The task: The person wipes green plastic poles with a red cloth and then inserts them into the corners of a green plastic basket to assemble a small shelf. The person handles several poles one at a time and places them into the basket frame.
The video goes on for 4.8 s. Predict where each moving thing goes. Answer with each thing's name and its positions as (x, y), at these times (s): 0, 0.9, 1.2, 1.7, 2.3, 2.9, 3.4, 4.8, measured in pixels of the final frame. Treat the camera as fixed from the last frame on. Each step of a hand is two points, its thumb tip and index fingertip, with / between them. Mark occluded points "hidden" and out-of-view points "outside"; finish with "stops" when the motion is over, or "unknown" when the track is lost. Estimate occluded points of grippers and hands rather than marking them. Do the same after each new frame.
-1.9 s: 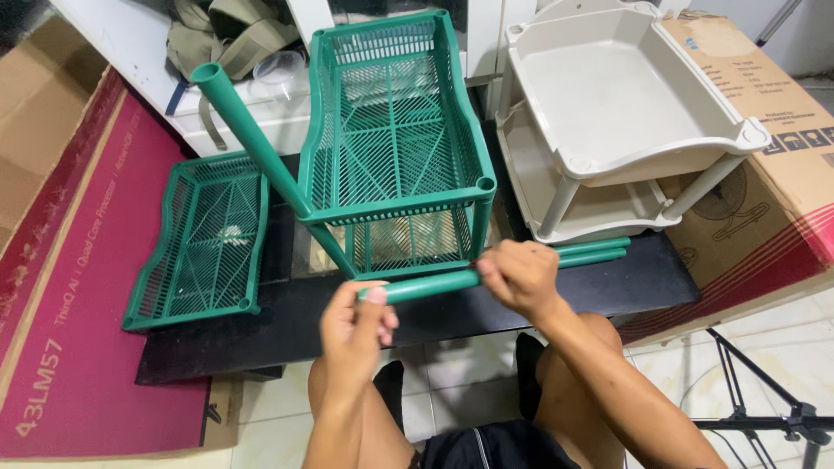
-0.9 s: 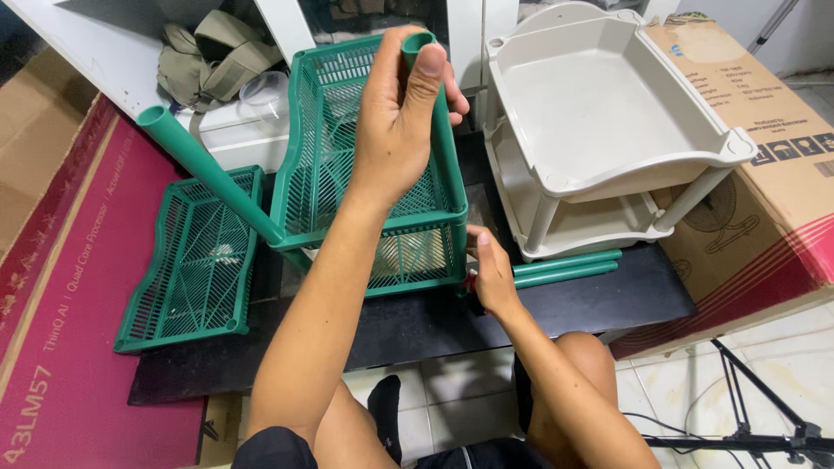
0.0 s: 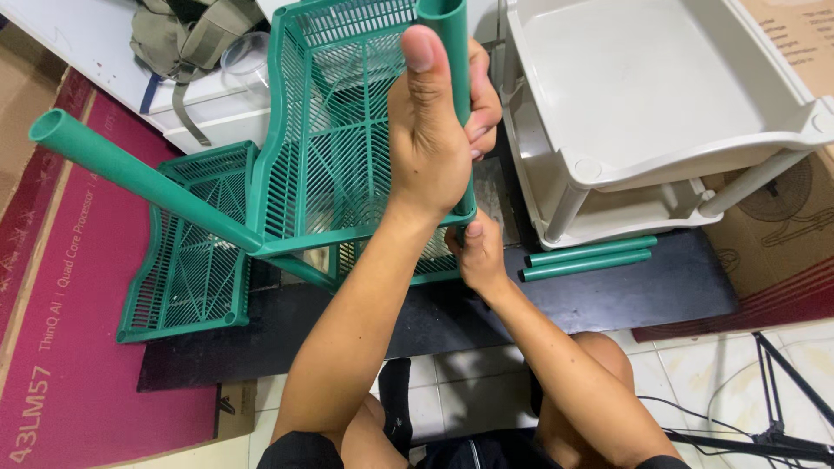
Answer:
green plastic basket shelf: (371, 154) (371, 154) (371, 154) (371, 154) (356, 169) (348, 186) (311, 207) (326, 208)
green plastic pole: (460, 117) (471, 138) (483, 109) (487, 120) (510, 121) (431, 170) (404, 172) (60, 257)
left hand: (403, 55)/(473, 103) (411, 69)/(475, 125) (409, 80)/(480, 122) (277, 299)/(295, 295) (271, 274)/(310, 268) (234, 282)/(276, 272) (297, 312)/(293, 303) (185, 308)/(248, 310)
right hand: (477, 227)/(446, 225) (475, 235)/(455, 243) (478, 228)/(457, 242) (478, 235)/(450, 245) (471, 256)/(451, 265) (422, 305)/(412, 308) (430, 275)/(425, 268) (483, 138)/(510, 105)

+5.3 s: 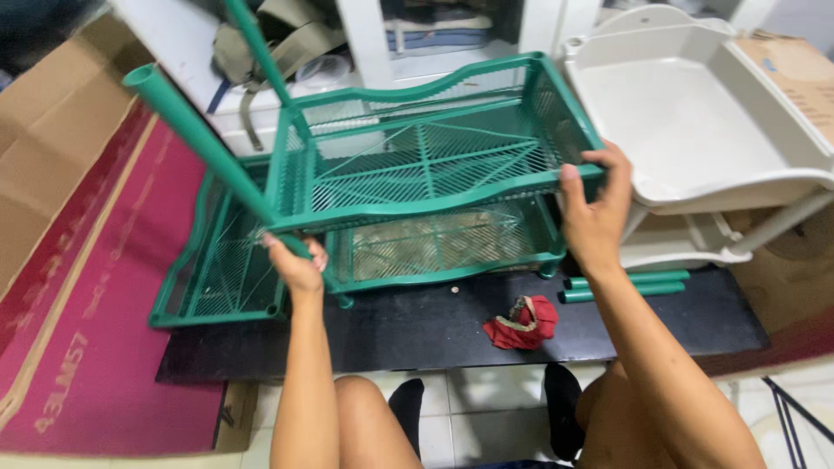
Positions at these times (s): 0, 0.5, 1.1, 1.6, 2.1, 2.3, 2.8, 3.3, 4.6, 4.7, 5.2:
green plastic pole: (208, 151) (206, 150) (223, 141) (231, 148) (202, 153) stops
green plastic pole: (623, 292) (623, 292) (623, 292) (623, 292) (623, 292) (623, 292) (622, 296) (576, 284) (495, 296) (481, 285) (494, 278)
red cloth: (523, 324) (523, 324) (523, 324) (523, 324) (523, 324) (523, 324) (523, 324) (523, 324) (532, 287) (542, 281) (510, 314)
left hand: (261, 237)/(302, 233) (256, 242)/(288, 240) (474, 198)/(438, 200) (467, 203)/(426, 203) (549, 258)/(542, 257) (632, 291)/(635, 277) (646, 311)/(643, 291) (610, 304)/(599, 279) (513, 308)/(489, 289) (491, 284)/(465, 273) (482, 219)/(504, 243)
right hand: (567, 169)/(590, 152) (569, 178)/(594, 159) (589, 210)/(571, 206) (582, 224)/(567, 219) (594, 299)/(600, 281) (672, 282)/(670, 279) (712, 290)/(704, 289) (645, 278)/(631, 273) (529, 279)/(540, 289) (538, 272)/(539, 282) (523, 280)/(511, 304)

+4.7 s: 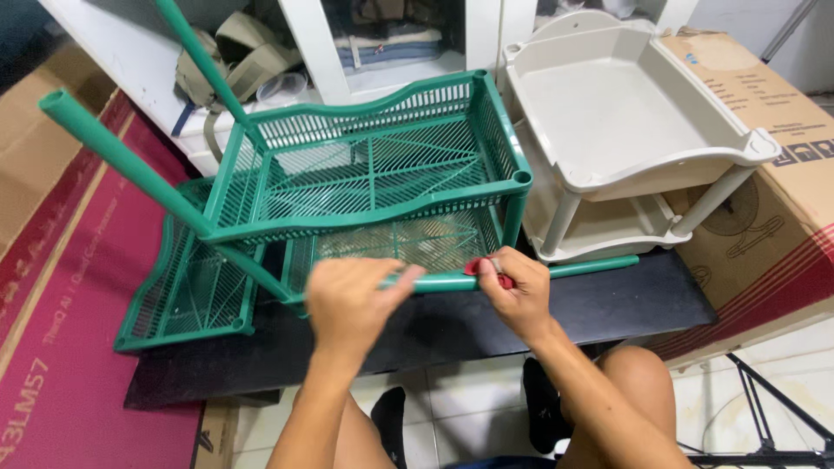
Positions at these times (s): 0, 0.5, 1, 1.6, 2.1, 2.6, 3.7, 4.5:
green plastic pole: (433, 283) (451, 275) (409, 274) (494, 295) (451, 270) (479, 256) (399, 222) (429, 208)
red cloth: (487, 272) (466, 308) (475, 267) (508, 271) (501, 252) hidden (422, 228) (518, 189)
left hand: (427, 276)/(402, 268) (416, 216)/(441, 238) (298, 248)/(344, 251) (502, 291)/(481, 270) (384, 276)/(403, 259) (443, 215)/(471, 245) (318, 217)/(359, 207) (369, 210)/(374, 191)
right hand: (480, 264)/(483, 273) (472, 273)/(464, 299) (473, 279)/(473, 268) (512, 273)/(501, 282) (507, 248)/(501, 257) (497, 237)/(481, 255) (452, 215)/(442, 203) (533, 150)/(514, 168)

